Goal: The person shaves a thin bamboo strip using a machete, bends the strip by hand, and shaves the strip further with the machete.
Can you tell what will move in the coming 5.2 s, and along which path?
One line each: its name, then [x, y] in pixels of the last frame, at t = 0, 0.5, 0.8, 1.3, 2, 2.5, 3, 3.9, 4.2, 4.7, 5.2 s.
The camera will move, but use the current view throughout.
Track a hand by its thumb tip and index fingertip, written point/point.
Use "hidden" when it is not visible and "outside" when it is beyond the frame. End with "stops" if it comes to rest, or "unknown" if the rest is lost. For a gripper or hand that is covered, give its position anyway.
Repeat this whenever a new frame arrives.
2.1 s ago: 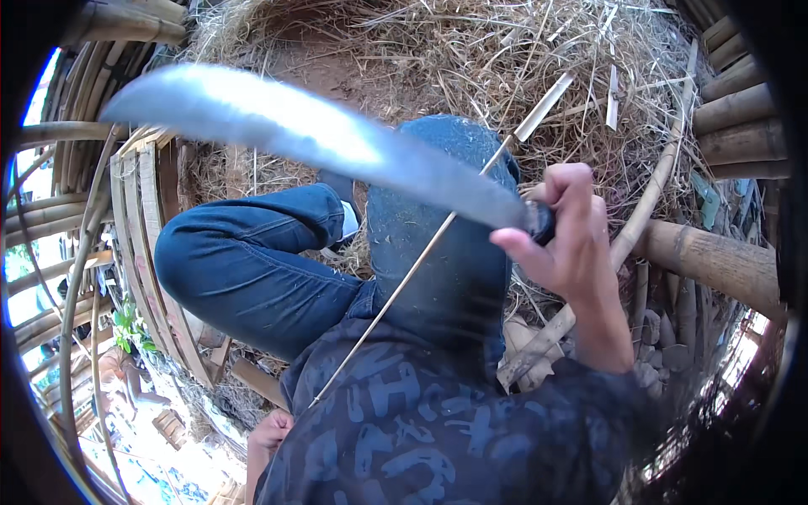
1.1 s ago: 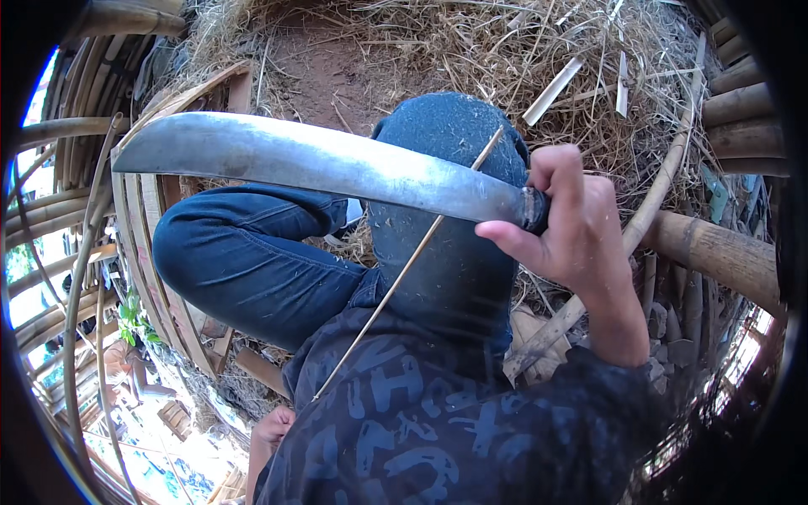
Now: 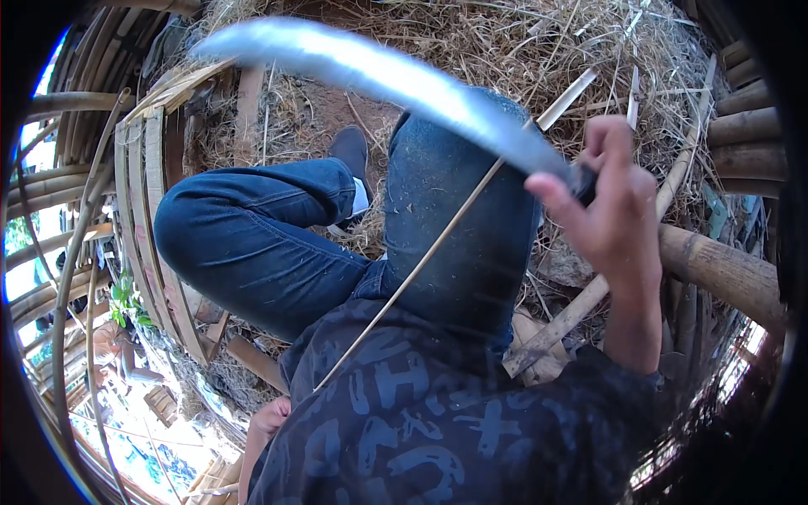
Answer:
steel machete: [398, 83] [376, 172] [373, 158] [560, 40] [397, 76] outside hidden hidden hidden hidden hidden
thin bamboo strip: [422, 261] [396, 255] [403, 247] [409, 238] [422, 243] [429, 259] [197, 185] outside [229, 0] [248, 12] outside
left hand: [291, 421]/[287, 422] [289, 422]/[286, 423] [291, 420]/[288, 422] [296, 419]/[293, 421] [295, 419]/[293, 421] [285, 408]/[283, 412] [167, 262]/[168, 262] [156, 24]/outside [115, 57]/[107, 50] [126, 62]/[122, 56] [219, 42]/[216, 12]
right hand: [541, 171]/[598, 145] [487, 251]/[556, 188] [489, 230]/[556, 171] [608, 132]/[642, 135] [526, 154]/[579, 119] [604, 111]/[626, 115] [662, 123]/[666, 81] outside outside [605, 7]/[607, 13] outside/[629, 3]

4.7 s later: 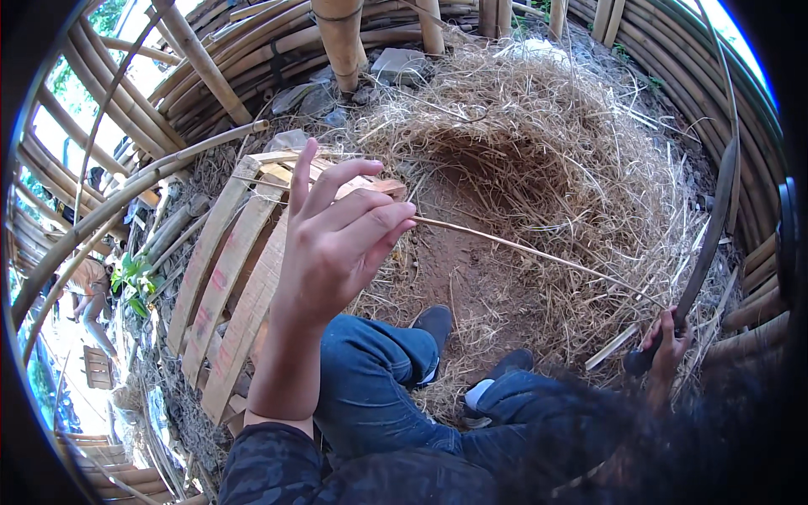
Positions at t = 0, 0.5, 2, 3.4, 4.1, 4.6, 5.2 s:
steel machete: [707, 252] [726, 242] [752, 362] [538, 391] [584, 336] [523, 390] [512, 401]
thin bamboo strip: [486, 236] [574, 206] [720, 211] [564, 404] [551, 398] [558, 424] [573, 422]
left hand: [408, 223]/[408, 213] [497, 295]/[498, 255] [676, 221]/[654, 230] [422, 460]/[413, 468] [367, 470]/[360, 476] [367, 473]/[363, 479] [477, 458]/[470, 461]
right hand: [667, 311]/[666, 310] [682, 308]/[681, 315] [671, 446]/[687, 405] [566, 444]/[600, 431] [600, 419]/[624, 417] [558, 444]/[595, 430] [549, 449]/[586, 433]

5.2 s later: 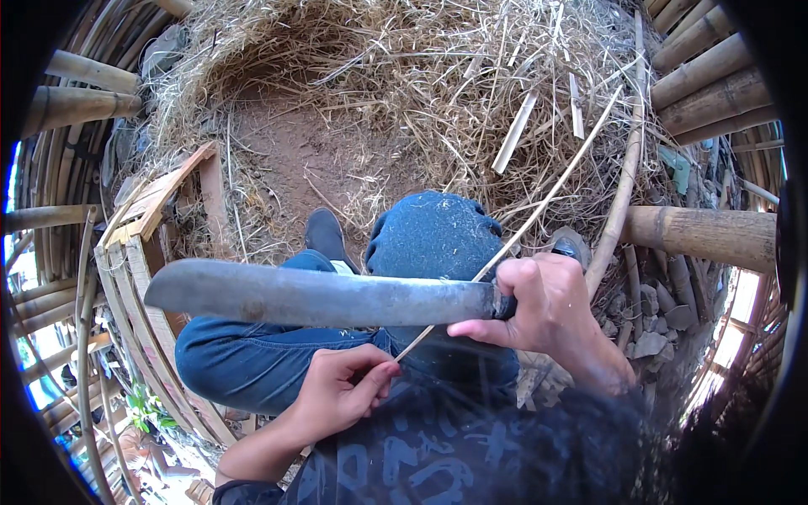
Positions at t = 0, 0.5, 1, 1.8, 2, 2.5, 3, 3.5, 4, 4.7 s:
steel machete: [341, 299] [344, 294] [479, 104] [336, 251] [382, 156] [333, 278] [371, 160] [524, 30] [587, 221] [338, 273]
thin bamboo strip: [499, 256] [487, 253] [466, 219] [474, 245] [475, 256] [452, 244] [459, 239] [478, 259] [450, 225] [473, 249]
left hand: [393, 369]/[391, 375] [404, 369]/[408, 382] [386, 364]/[389, 373] [391, 375]/[384, 382] [384, 385]/[378, 391] [381, 358]/[383, 385] [383, 376]/[377, 399] [367, 399]/[360, 416] [371, 376]/[365, 395] [390, 364]/[391, 357]
right hand: [454, 330]/[503, 278] [462, 332]/[513, 279] [552, 256]/[585, 230] [455, 311]/[507, 261] [486, 257]/[542, 224] [438, 334]/[489, 287] [481, 257]/[543, 212] [574, 111]/[609, 113] [559, 220]/[586, 184] [451, 325]/[503, 271]

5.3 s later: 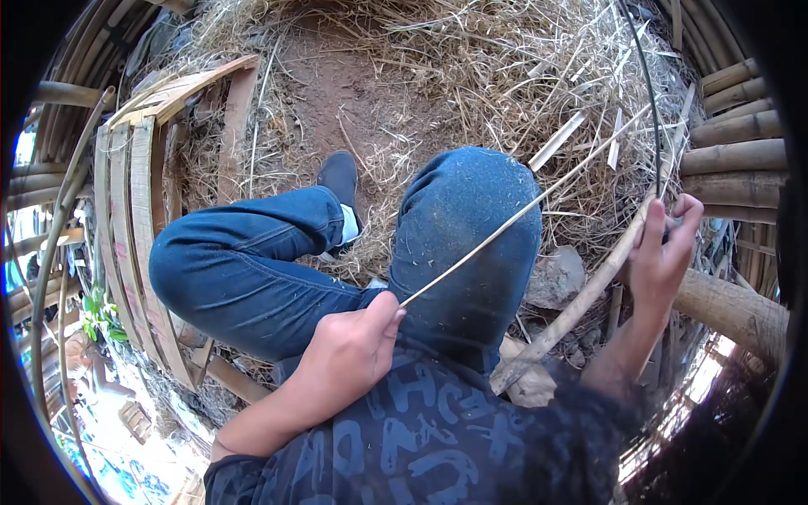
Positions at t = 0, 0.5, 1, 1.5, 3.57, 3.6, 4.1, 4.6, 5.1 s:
steel machete: [646, 82] [388, 191] [486, 114] [379, 216] [568, 91] [557, 92] [535, 80] [405, 149] [390, 122]
thin bamboo strip: [505, 227] [508, 212] [514, 224] [509, 225] [499, 233] [500, 232] [488, 229] [477, 229] [485, 239]
left hand: [393, 313]/[381, 325] [416, 309]/[408, 311] [423, 317]/[406, 337] [427, 311]/[410, 341] [403, 319]/[373, 355] [402, 319]/[372, 355] [375, 340]/[344, 366] [374, 337]/[341, 359] [374, 336]/[343, 358]
right hand: [650, 198]/[662, 207] [486, 277]/[543, 240] [551, 243]/[598, 226] [488, 288]/[543, 244] [599, 180]/[631, 187] [592, 189]/[625, 192] [574, 197]/[601, 190] [516, 242]/[566, 205] [543, 237]/[582, 204]

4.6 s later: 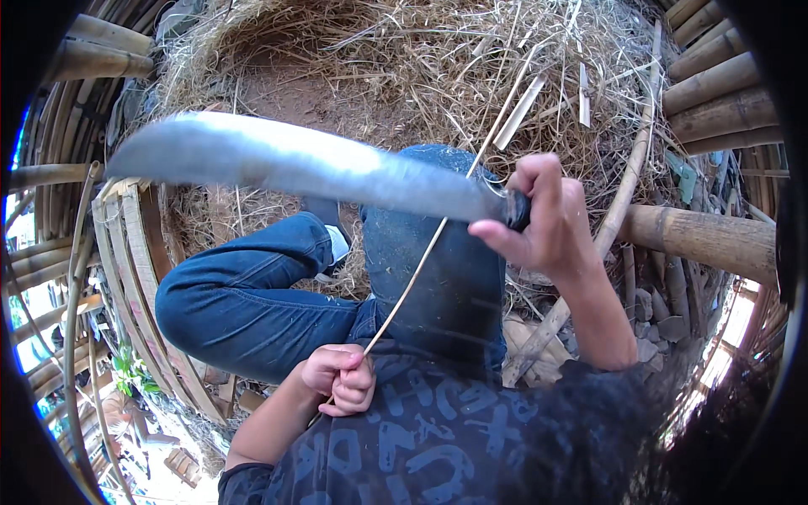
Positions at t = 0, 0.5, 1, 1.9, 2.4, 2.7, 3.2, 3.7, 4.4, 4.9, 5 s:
steel machete: [335, 168] [315, 147] [322, 198] [551, 21] [321, 177] [334, 153] [328, 216] [328, 197] [345, 234] [367, 166] [334, 242]
thin bamboo strip: [442, 225] [453, 233] [463, 186] [470, 202] [473, 199] [477, 197] [473, 203] [474, 214] [472, 215] [471, 226] [475, 219]
left hand: [354, 347]/[333, 372] [354, 347]/[335, 371] [366, 346]/[359, 351] [372, 349]/[362, 354] [397, 317]/[393, 322] [386, 344]/[389, 351] [401, 318]/[406, 322] [370, 355]/[382, 373] [376, 352]/[384, 370] [369, 369]/[377, 382] [371, 371]/[377, 382]
right hand: [466, 233]/[519, 181] [494, 222]/[538, 176] [458, 250]/[517, 193] [595, 150]/[625, 153] [456, 259]/[515, 208] [465, 249]/[521, 202] [450, 281]/[510, 225] [458, 274]/[516, 216] [459, 285]/[522, 226] [491, 247]/[548, 205] [461, 284]/[520, 229]

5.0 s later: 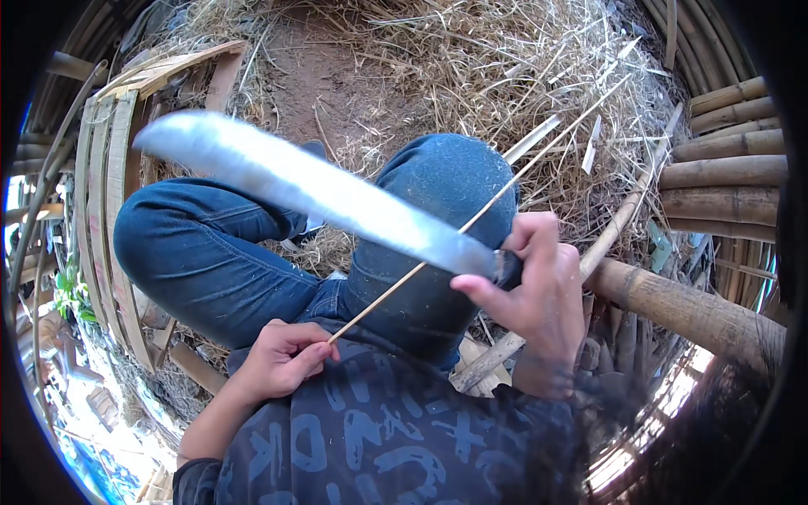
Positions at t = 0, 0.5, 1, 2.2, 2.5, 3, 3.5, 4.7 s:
steel machete: [335, 199] [488, 87] [339, 211] [403, 131] [520, 88] [471, 80] [421, 116] [323, 260]
thin bamboo strip: [472, 221] [475, 216] [466, 210] [470, 225] [462, 212] [469, 193] [449, 204] [451, 225]
left hand: [330, 349]/[333, 362] [326, 351]/[333, 346] [315, 343]/[321, 330] [310, 349]/[316, 330] [306, 345]/[313, 328] [307, 340]/[312, 328] [283, 352]/[287, 348] [340, 335]/[340, 360]
right hand: [454, 276]/[522, 239] [541, 220]/[579, 209] [453, 284]/[522, 240] [509, 236]/[570, 217] [564, 219]/[604, 217] [530, 212]/[581, 207] [505, 235]/[559, 216] [435, 319]/[496, 264]

